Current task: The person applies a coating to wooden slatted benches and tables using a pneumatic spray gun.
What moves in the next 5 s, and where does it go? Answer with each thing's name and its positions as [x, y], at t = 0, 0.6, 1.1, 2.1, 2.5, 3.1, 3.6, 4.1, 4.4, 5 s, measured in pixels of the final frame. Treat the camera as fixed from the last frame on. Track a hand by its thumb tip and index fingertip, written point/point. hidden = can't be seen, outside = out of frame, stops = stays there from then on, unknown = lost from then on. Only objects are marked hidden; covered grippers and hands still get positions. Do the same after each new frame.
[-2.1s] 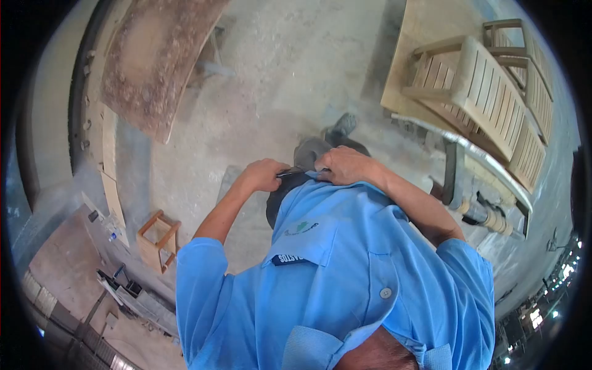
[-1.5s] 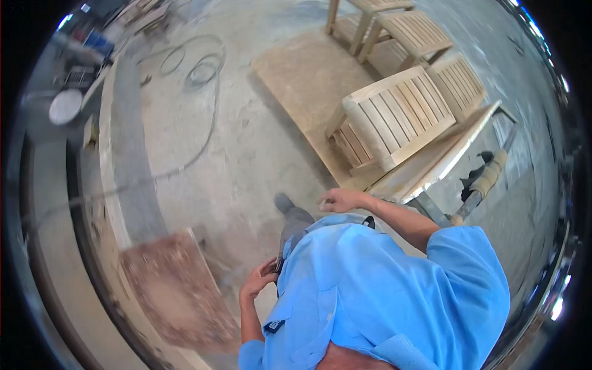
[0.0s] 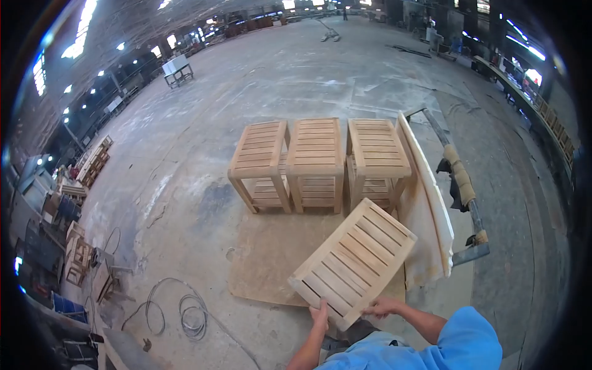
slatted wooden bench: [353, 263] [348, 265] [344, 287] outside outside outside outside hidden hidden outside
left hand: [325, 296]/[317, 301] [320, 295]/[321, 304] [339, 320]/[333, 330] unknown
right hand: [364, 310]/[369, 313] [389, 220]/[393, 223] [365, 226]/[364, 236] outside outside unknown

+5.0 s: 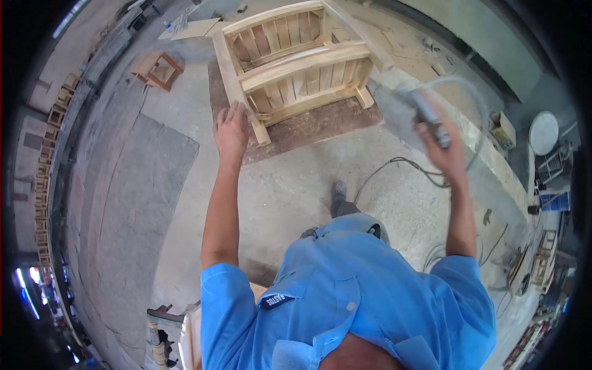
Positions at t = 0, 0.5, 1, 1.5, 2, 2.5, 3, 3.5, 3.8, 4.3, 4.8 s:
metal spray gun with hose: [427, 113] [406, 113] [378, 77] [380, 106] [381, 119] [414, 89] [447, 113] [381, 130] [379, 131] [370, 139] [325, 163]
left hand: [244, 117]/[241, 105] [255, 130]/[243, 108] [260, 131]/[246, 108] [262, 130]/[250, 109] [300, 224]/[293, 219] [297, 257]/[290, 255] [294, 242]/[287, 238] [283, 272]/[283, 273] [294, 284]/[291, 287] [271, 270]/[272, 269] [246, 279]/[246, 276]
right hand: [418, 127]/[417, 103] [397, 121]/[399, 96] [368, 83]/[368, 67] [377, 115]/[370, 93] [378, 129]/[368, 106] [412, 94]/[406, 82] [442, 118]/[443, 100] [376, 138]/[377, 117] [374, 138]/[376, 118] [362, 146]/[367, 125] [316, 170]/[322, 147]

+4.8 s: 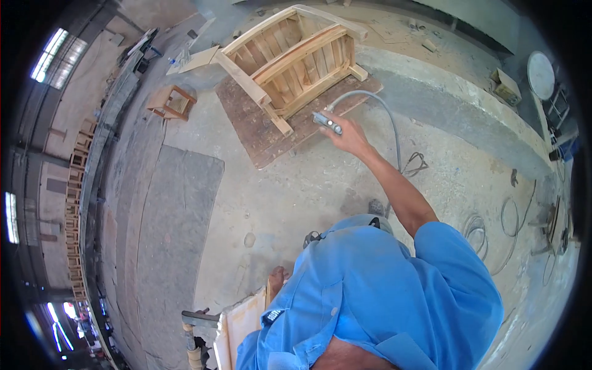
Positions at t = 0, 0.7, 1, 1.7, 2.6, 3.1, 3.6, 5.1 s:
slatted wooden bench: [291, 61] [291, 61] [291, 61] [287, 60] [286, 54] [287, 50] [280, 48] [285, 60]
metal spray gun with hose: [327, 122] [367, 87] [366, 69] outside outside outside outside [276, 9]
square brown turntable board: [291, 97] [291, 97] [291, 97] [291, 97] [283, 70] [273, 54] [266, 61] [284, 83]
left hand: [283, 269]/[284, 268] [283, 258]/[283, 257] [279, 225]/[278, 226] [260, 82]/[245, 85] [256, 85]/[242, 86] [258, 83]/[242, 83] [286, 76]/[279, 64] [302, 62]/[297, 51]
right hand: [321, 130]/[321, 111] [360, 89]/[366, 78] [361, 74]/[364, 64] outside outside outside outside [270, 13]/[280, 13]

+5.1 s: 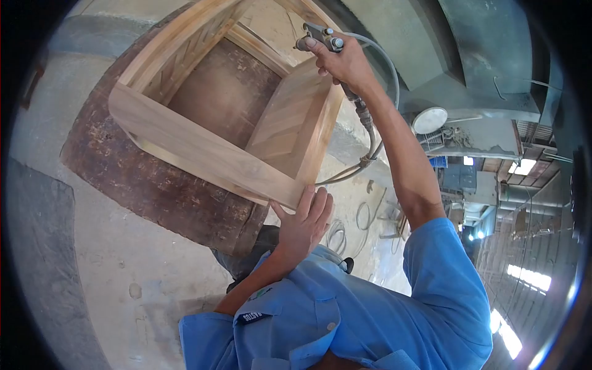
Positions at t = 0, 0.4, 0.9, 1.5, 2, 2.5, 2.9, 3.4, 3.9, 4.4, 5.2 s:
slatted wooden bench: [227, 102] [227, 104] [233, 104] [286, 155] [260, 158] [239, 156] [239, 163] [246, 167] [256, 158] stops
metal spray gun with hose: [321, 40] [339, 62] [352, 44] [388, 187] [328, 189] [282, 136] [262, 169] [369, 271] [360, 320] [347, 316] [336, 281]
square brown turntable board: [199, 125] [202, 124] [202, 124] [236, 157] [237, 175] [229, 171] [254, 196] [225, 176] [200, 156] stops
left hand: [325, 221]/[328, 203] [325, 220]/[327, 201] [324, 249]/[328, 231] [297, 291]/[275, 292] [249, 304]/[220, 298] [220, 297]/[185, 285] [216, 297]/[181, 283] [204, 308]/[186, 294] [233, 339]/[227, 335] [230, 358]/[221, 355] [182, 344]/[169, 336]
right hand: [306, 42]/[313, 49] [324, 65]/[334, 72] [338, 50]/[338, 52] [391, 206]/[372, 187] [328, 212]/[313, 190] [276, 152]/[273, 146] [257, 187]/[262, 177] [370, 284]/[356, 262] [359, 327]/[358, 316] [346, 324]/[344, 312] [333, 286]/[338, 274]

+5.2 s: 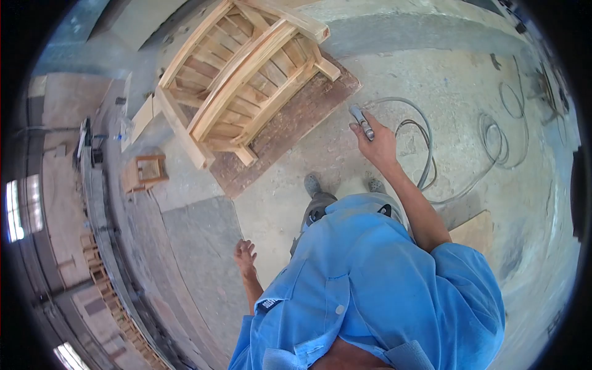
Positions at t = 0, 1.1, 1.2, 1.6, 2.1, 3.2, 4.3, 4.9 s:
slatted wooden bench: [245, 79] [245, 79] [245, 79] [246, 70] [251, 68] [203, 78] [214, 108] [212, 113]
metal spray gun with hose: [362, 121] [283, 132] [312, 117] [396, 87] [423, 102] [365, 96] [199, 105] [198, 103]
square brown turntable board: [268, 111] [268, 111] [268, 111] [265, 94] [247, 74] [251, 98] [236, 133] [223, 138]
left hand: [244, 243]/[242, 240] [143, 133]/[146, 129] [150, 114]/[154, 110] [189, 42]/[199, 51] [187, 35]/[198, 38] [135, 90]/[136, 88] [146, 102]/[130, 107] [143, 102]/[129, 107]
right hand: [353, 127]/[362, 112] [278, 145]/[276, 120] [306, 129]/[307, 105] [391, 86]/[397, 77] [428, 95]/[423, 102] [364, 99]/[360, 92] [189, 111]/[197, 103] [185, 110]/[194, 101]

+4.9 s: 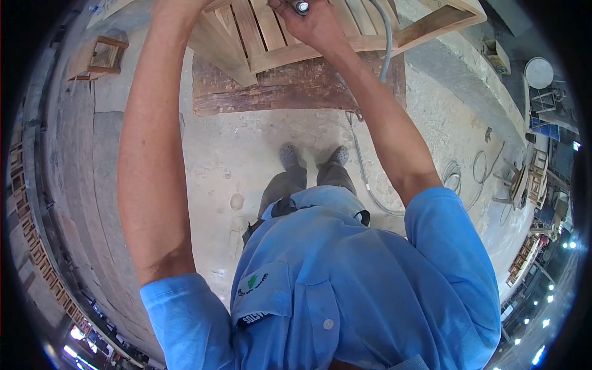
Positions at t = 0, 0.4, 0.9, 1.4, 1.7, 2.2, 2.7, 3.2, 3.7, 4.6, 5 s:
slatted wooden bench: [305, 32] [307, 33] [308, 33] [317, 47] [311, 41] [310, 42] [316, 49] [322, 43] [326, 43] [325, 42] [334, 44]
metal spray gun with hose: [296, 6] [297, 7] [315, 34] [322, 81] [347, 40] [341, 45] [361, 61] [371, 49] [380, 79] [394, 70] [411, 86]
square brown turntable board: [296, 74] [296, 74] [298, 78] [299, 94] [299, 94] [299, 94] [299, 94] [303, 93] [308, 88] stops
right hand: outside [277, 0]/outside [296, 42]/[302, 34] [306, 95]/[313, 77] [329, 45]/[334, 32] [323, 53]/[332, 40] [342, 70]/[348, 57] [352, 58]/[358, 51] [364, 89]/[368, 74] [378, 77]/[381, 68] [396, 91]/[401, 76]

